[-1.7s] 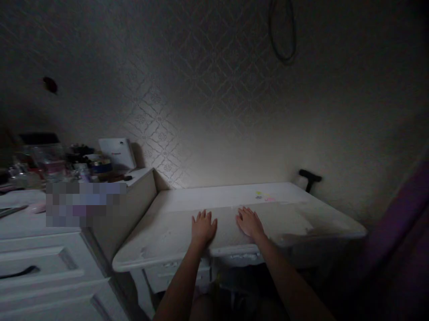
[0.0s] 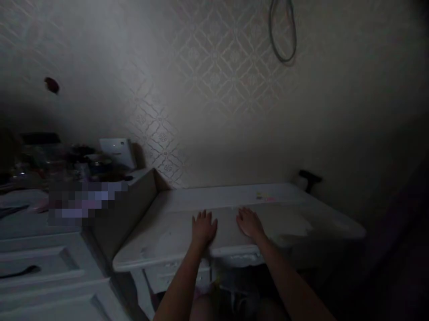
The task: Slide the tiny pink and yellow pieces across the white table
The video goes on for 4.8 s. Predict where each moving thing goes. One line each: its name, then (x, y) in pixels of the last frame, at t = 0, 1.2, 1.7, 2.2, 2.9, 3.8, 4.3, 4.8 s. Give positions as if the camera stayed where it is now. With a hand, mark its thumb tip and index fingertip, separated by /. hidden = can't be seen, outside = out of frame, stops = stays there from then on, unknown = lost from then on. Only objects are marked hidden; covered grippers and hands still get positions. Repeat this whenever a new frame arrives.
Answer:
right hand: (238, 217)/(238, 212) (238, 217)/(238, 212) (238, 217)/(238, 212) (238, 216)/(238, 212) (239, 217)/(238, 212) (249, 214)/(249, 207) (270, 202)/(270, 200) (256, 191)/(253, 193)

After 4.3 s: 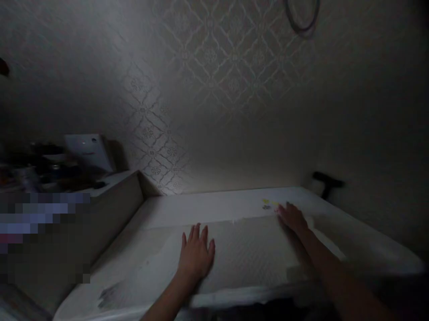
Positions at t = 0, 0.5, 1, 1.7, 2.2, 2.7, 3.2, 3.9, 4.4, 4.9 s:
tiny pink and yellow pieces: (271, 206) (265, 206) (227, 213) (211, 222) (211, 222) hidden hidden hidden hidden hidden
left hand: (211, 240)/(206, 228) (211, 242)/(207, 230) (212, 241)/(208, 229) (214, 239)/(206, 227) (212, 239)/(205, 227) (224, 221)/(223, 210) (202, 210)/(201, 203) (185, 207)/(186, 207) (182, 207)/(184, 203) (181, 205)/(182, 199)
right hand: (279, 211)/(278, 208) (262, 197)/(258, 198) (225, 199)/(220, 202) unknown

